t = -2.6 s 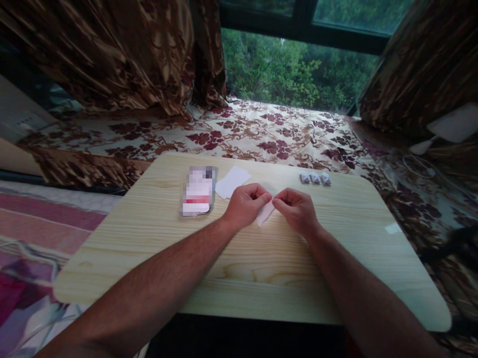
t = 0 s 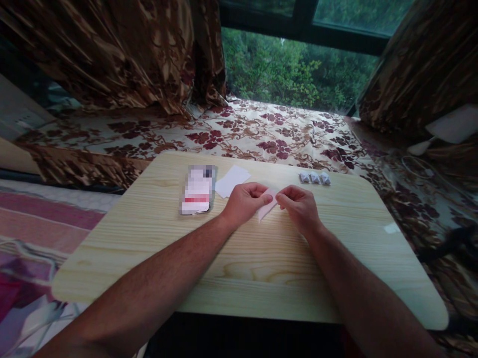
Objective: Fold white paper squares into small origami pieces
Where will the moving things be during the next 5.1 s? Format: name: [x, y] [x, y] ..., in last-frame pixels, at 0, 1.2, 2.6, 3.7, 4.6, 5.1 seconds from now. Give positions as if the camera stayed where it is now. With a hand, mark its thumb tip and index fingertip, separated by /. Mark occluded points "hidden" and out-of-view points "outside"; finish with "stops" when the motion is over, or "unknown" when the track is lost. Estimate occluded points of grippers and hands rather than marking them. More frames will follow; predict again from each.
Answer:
small folded white paper: [268, 205] [268, 196] [270, 201] [269, 194] [272, 196] [273, 196]
left hand: [274, 197]/[271, 194] [264, 195]/[264, 176] [266, 197]/[268, 191] [264, 195]/[263, 189] [269, 197]/[271, 192] [270, 194]/[270, 190]
right hand: [278, 195]/[279, 200] [273, 195]/[276, 185] [276, 193]/[277, 195] [277, 191]/[281, 193] stops

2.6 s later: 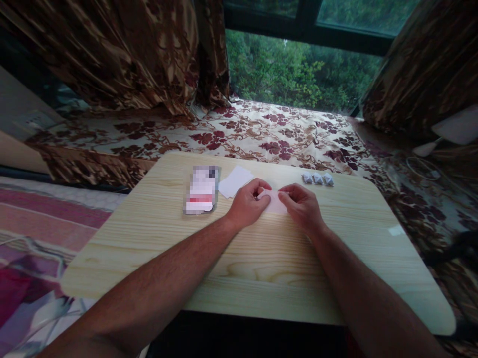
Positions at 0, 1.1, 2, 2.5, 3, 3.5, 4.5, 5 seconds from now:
small folded white paper: [273, 202] [272, 195] stops
left hand: [269, 198]/[271, 192] [267, 196]/[266, 189] [272, 197]/[274, 193] [273, 195]/[273, 191] [272, 195]/[270, 195] [276, 195]/[269, 194] [270, 196]/[267, 201] [269, 196]/[266, 202]
right hand: [279, 194]/[280, 196] [280, 191]/[284, 194] [282, 192]/[285, 192] [284, 197]/[284, 191] [286, 193]/[289, 182] [280, 196]/[284, 187] [280, 198]/[282, 193] [280, 198]/[282, 193]

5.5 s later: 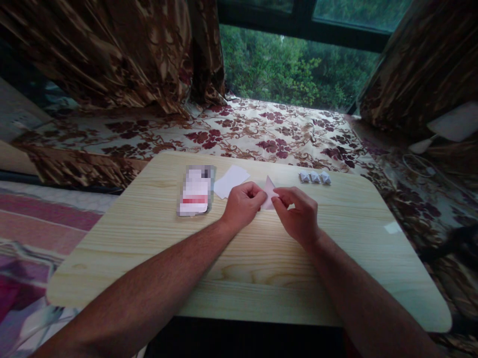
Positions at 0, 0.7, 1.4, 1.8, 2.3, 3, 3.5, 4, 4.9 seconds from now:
left hand: [265, 196]/[262, 201] [266, 194]/[265, 200] [271, 192]/[267, 196] [268, 189]/[264, 196] [270, 195]/[268, 199] [272, 195]/[272, 194] [271, 199]/[275, 198] [271, 199]/[274, 199] [275, 197]/[276, 193]
right hand: [278, 198]/[273, 193] [279, 197]/[272, 195] [273, 201]/[270, 201] [268, 205]/[264, 203] [279, 196]/[277, 187] [277, 198]/[273, 197] [277, 200]/[272, 200] [276, 202]/[271, 201] [278, 196]/[278, 200]

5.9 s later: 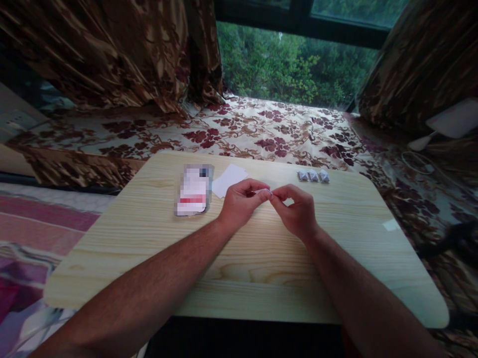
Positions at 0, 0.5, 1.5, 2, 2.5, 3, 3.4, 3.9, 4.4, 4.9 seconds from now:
left hand: [272, 195]/[268, 190] [272, 195]/[268, 192] [270, 194]/[266, 193] [271, 193]/[266, 194] [271, 193]/[266, 194] [274, 196]/[267, 196] [272, 194]/[267, 197] [271, 195]/[265, 202] stops

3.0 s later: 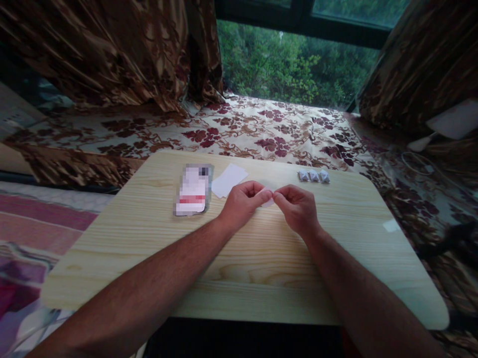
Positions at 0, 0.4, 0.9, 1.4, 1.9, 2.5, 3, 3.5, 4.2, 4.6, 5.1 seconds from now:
left hand: [275, 196]/[267, 196] [272, 194]/[267, 197] [271, 195]/[265, 202] [273, 198]/[266, 205] [274, 195]/[267, 203] [276, 196]/[269, 203] [274, 195]/[268, 203] stops

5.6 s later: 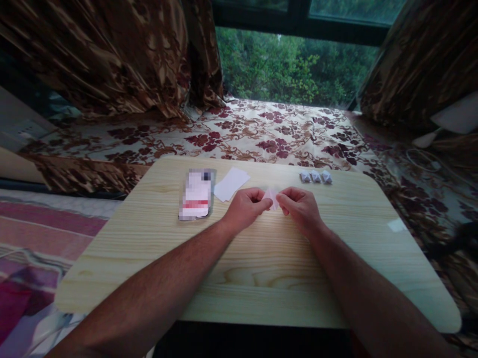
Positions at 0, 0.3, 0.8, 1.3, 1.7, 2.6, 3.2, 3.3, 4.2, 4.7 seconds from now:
left hand: [274, 201]/[268, 207] [275, 201]/[270, 207] [274, 197]/[268, 208] [273, 198]/[267, 208] [272, 198]/[267, 207] [255, 182]/[259, 197] [256, 194]/[262, 195] [256, 194]/[261, 196] [259, 186]/[262, 195] [273, 197]/[270, 198]
right hand: [277, 196]/[279, 204] [276, 196]/[281, 207] [278, 195]/[284, 206] [275, 199]/[280, 207] [275, 199]/[282, 208] [281, 190]/[285, 209] stops

